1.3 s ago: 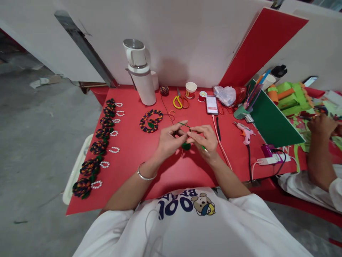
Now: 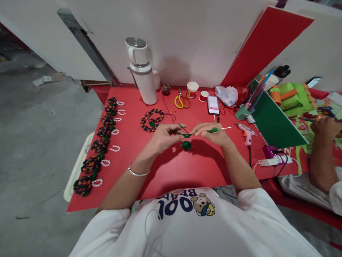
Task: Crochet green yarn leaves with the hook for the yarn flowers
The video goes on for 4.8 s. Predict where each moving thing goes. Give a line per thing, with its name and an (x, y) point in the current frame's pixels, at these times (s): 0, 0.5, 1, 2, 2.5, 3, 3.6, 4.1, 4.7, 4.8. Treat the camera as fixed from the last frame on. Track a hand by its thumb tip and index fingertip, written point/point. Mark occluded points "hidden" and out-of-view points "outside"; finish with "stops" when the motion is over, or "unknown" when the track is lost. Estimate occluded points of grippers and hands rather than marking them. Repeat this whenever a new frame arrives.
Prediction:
green-handled crochet hook: (211, 131) (198, 150) (212, 134) (213, 140) (208, 138) (208, 145) (215, 136) (199, 147) (210, 134) (211, 133)
green crocheted leaf: (187, 136) (188, 134) (186, 141) (184, 142) (184, 140) (186, 141) (186, 145) (188, 138) (190, 141) (189, 140)
left hand: (185, 139)/(187, 127) (188, 136)/(187, 124) (185, 141)/(187, 131) (181, 145)/(187, 136) (187, 142)/(191, 130) (187, 146)/(190, 134) (185, 146)/(190, 136) (192, 141)/(188, 124) (187, 144)/(189, 134) (187, 143)/(188, 134)
right hand: (200, 135)/(195, 136) (186, 146)/(186, 139) (203, 136)/(195, 140) (199, 149)/(193, 143) (201, 141)/(192, 139) (192, 149)/(188, 139) (206, 144)/(197, 142) (189, 142)/(188, 137) (201, 137)/(196, 137) (201, 137)/(196, 137)

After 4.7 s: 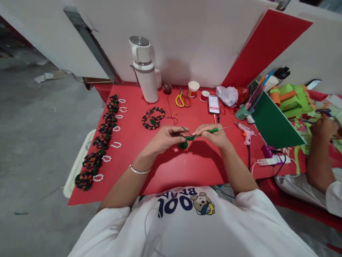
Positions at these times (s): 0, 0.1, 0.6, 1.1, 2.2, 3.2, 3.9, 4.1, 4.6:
green-handled crochet hook: (211, 131) (211, 131) (207, 135) (209, 139) (206, 143) (208, 147) (206, 137) (203, 145) (207, 145)
left hand: (188, 141)/(189, 131) (187, 139)/(188, 131) (187, 136)/(186, 126) (184, 139)/(186, 130) (190, 133)/(188, 127) (187, 140)/(189, 132) (190, 140)/(192, 130) (193, 137)/(190, 123) (186, 140)/(190, 130)
right hand: (201, 134)/(196, 134) (201, 134)/(197, 134) (194, 138)/(190, 136) (194, 141)/(191, 138) (194, 141)/(190, 139) (191, 151)/(191, 141) (204, 135)/(194, 136) (190, 140)/(188, 135) (190, 149)/(190, 139)

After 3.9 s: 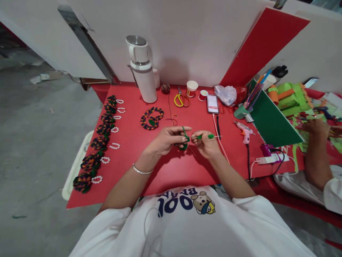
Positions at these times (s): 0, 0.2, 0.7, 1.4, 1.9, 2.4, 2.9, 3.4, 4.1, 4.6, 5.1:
green-handled crochet hook: (205, 137) (202, 145) (206, 145) (209, 137) (201, 148) (202, 145) (209, 133) (209, 132) (199, 146) (206, 145) (206, 136)
left hand: (189, 140)/(191, 130) (193, 137)/(189, 123) (186, 140)/(189, 130) (188, 142)/(191, 132) (191, 141)/(191, 128) (193, 139)/(192, 129) (187, 139)/(189, 132) (186, 139)/(188, 131) (187, 136)/(186, 128) (185, 139)/(187, 130) (189, 140)/(191, 130)
right hand: (203, 135)/(193, 136) (190, 140)/(187, 135) (190, 149)/(189, 139) (202, 139)/(194, 138) (191, 146)/(187, 141) (192, 142)/(188, 135) (203, 133)/(196, 136) (199, 134)/(194, 136) (188, 142)/(185, 139) (194, 145)/(189, 142) (205, 132)/(197, 135)

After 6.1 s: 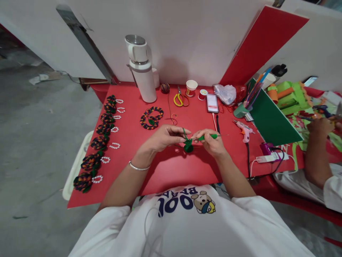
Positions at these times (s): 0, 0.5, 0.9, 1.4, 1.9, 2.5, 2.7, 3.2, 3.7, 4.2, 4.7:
green-handled crochet hook: (207, 137) (198, 146) (208, 144) (216, 142) (216, 142) (216, 143) (216, 140) (216, 139) (207, 139) (203, 144) (212, 143)
green crocheted leaf: (188, 142) (190, 134) (189, 140) (186, 141) (188, 140) (187, 142) (186, 141) (185, 140) (188, 136) (186, 135) (182, 138)
left hand: (188, 142)/(189, 133) (193, 135)/(191, 125) (189, 141)/(190, 131) (186, 143)/(189, 135) (190, 141)/(191, 132) (188, 143)/(192, 134) (188, 142)/(192, 133) (187, 140)/(190, 133) (191, 136)/(191, 124) (187, 136)/(190, 129) (185, 139)/(189, 131)
right hand: (204, 134)/(196, 138) (189, 145)/(188, 138) (196, 148)/(189, 140) (204, 149)/(196, 142) (204, 147)/(197, 141) (202, 147)/(196, 144) (204, 140)/(197, 139) (204, 140)/(197, 139) (201, 136)/(192, 135) (191, 144)/(186, 136) (199, 148)/(193, 139)

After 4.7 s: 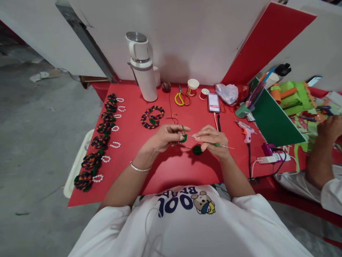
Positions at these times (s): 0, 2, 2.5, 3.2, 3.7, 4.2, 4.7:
green-handled crochet hook: (214, 144) (213, 131) (210, 138) (212, 145) (214, 144) (213, 146) (209, 146)
green crocheted leaf: (183, 138) hidden (189, 133) (188, 137) (190, 136) (190, 138) (188, 134)
right hand: (201, 149)/(195, 140) (201, 133)/(196, 134) (197, 137)/(192, 137) (198, 148)/(192, 141) (199, 146)/(195, 141) (199, 147)/(194, 142) (195, 146)/(192, 142)

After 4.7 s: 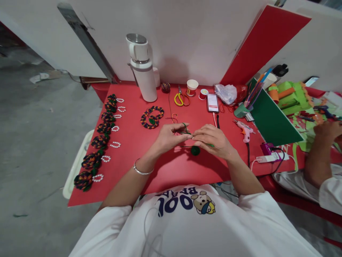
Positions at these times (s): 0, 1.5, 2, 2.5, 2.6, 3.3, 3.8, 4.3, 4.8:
green-handled crochet hook: (208, 145) (211, 145) (211, 144) (204, 149) (201, 149) (208, 147) (218, 148) (209, 142) (209, 146)
left hand: (191, 135)/(189, 127) (190, 133)/(190, 128) (190, 136)/(191, 122) (193, 135)/(190, 121) (195, 135)/(191, 119) (190, 136)/(191, 123) (187, 139)/(191, 128) (193, 137)/(193, 119) (192, 138)/(192, 123)
right hand: (195, 145)/(191, 141) (199, 144)/(194, 141) (201, 142)/(194, 139) (191, 147)/(190, 140) (190, 146)/(189, 138) (193, 149)/(192, 141) (200, 152)/(196, 144) (200, 138)/(192, 134) (196, 147)/(194, 137)

